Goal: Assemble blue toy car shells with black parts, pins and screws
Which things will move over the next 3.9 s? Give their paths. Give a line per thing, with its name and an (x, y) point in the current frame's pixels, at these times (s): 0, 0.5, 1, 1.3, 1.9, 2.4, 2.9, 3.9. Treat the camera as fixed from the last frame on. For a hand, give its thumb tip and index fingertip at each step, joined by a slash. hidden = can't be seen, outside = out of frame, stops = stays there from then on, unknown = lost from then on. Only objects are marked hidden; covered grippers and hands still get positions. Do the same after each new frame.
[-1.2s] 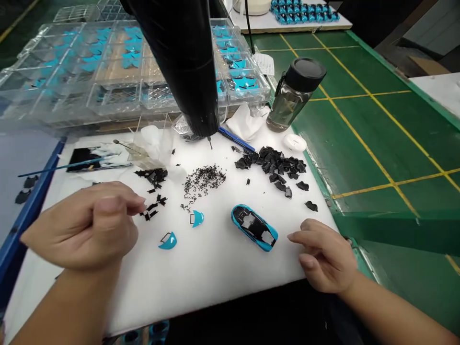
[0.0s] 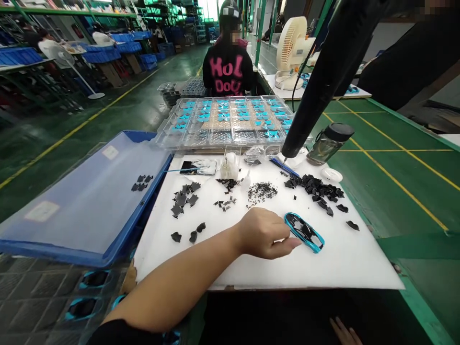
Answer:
left hand: (300, 243)/(277, 244) (272, 211)/(269, 223) (269, 211)/(269, 220) (254, 193)/(257, 203) (253, 191)/(254, 198) (240, 179)/(245, 189) (226, 186)/(230, 193) (216, 252)/(215, 255)

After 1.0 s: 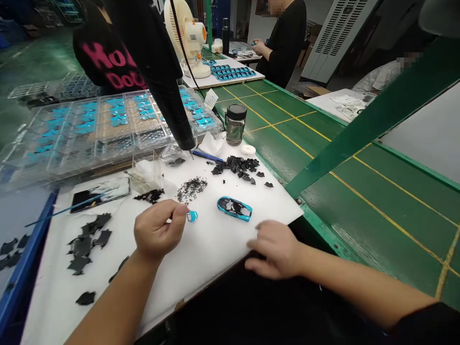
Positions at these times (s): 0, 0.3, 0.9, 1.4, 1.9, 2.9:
left hand: (183, 208)/(187, 217) (153, 199)/(166, 206) (145, 199)/(160, 202) (108, 195)/(142, 198) (61, 217)/(100, 217) (144, 280)/(146, 283)
right hand: (248, 265)/(250, 250) (227, 222)/(232, 191) (228, 220)/(232, 196) (230, 215)/(231, 198) (230, 218)/(227, 201) (232, 222)/(229, 203)

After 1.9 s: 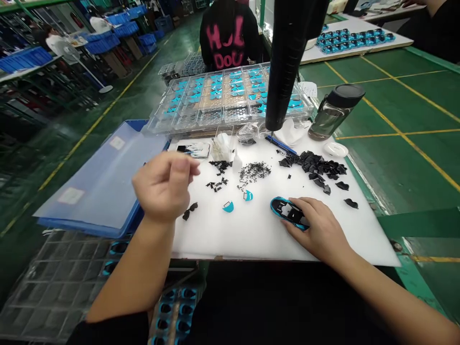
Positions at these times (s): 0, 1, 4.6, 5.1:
left hand: (186, 161)/(200, 171) (204, 227)/(204, 230) unknown

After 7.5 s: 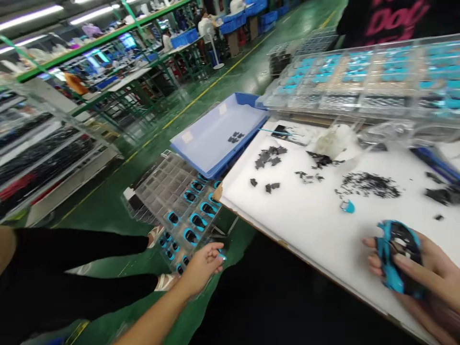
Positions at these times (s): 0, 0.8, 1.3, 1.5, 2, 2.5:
blue toy car shell with black interior: (400, 257) (433, 263) (430, 260) (430, 262) (429, 259) (422, 259)
small blue toy car door: (222, 256) (431, 230) hidden hidden hidden hidden
left hand: (228, 256)/(224, 245) outside/(456, 225) (435, 232)/(411, 226) (428, 231)/(410, 226) (420, 221)/(410, 215) (439, 235)/(415, 228)
right hand: (388, 256)/(388, 233) (429, 262)/(426, 235) (422, 254)/(415, 231) (423, 255)/(414, 231) (424, 255)/(412, 230) (411, 257)/(411, 226)

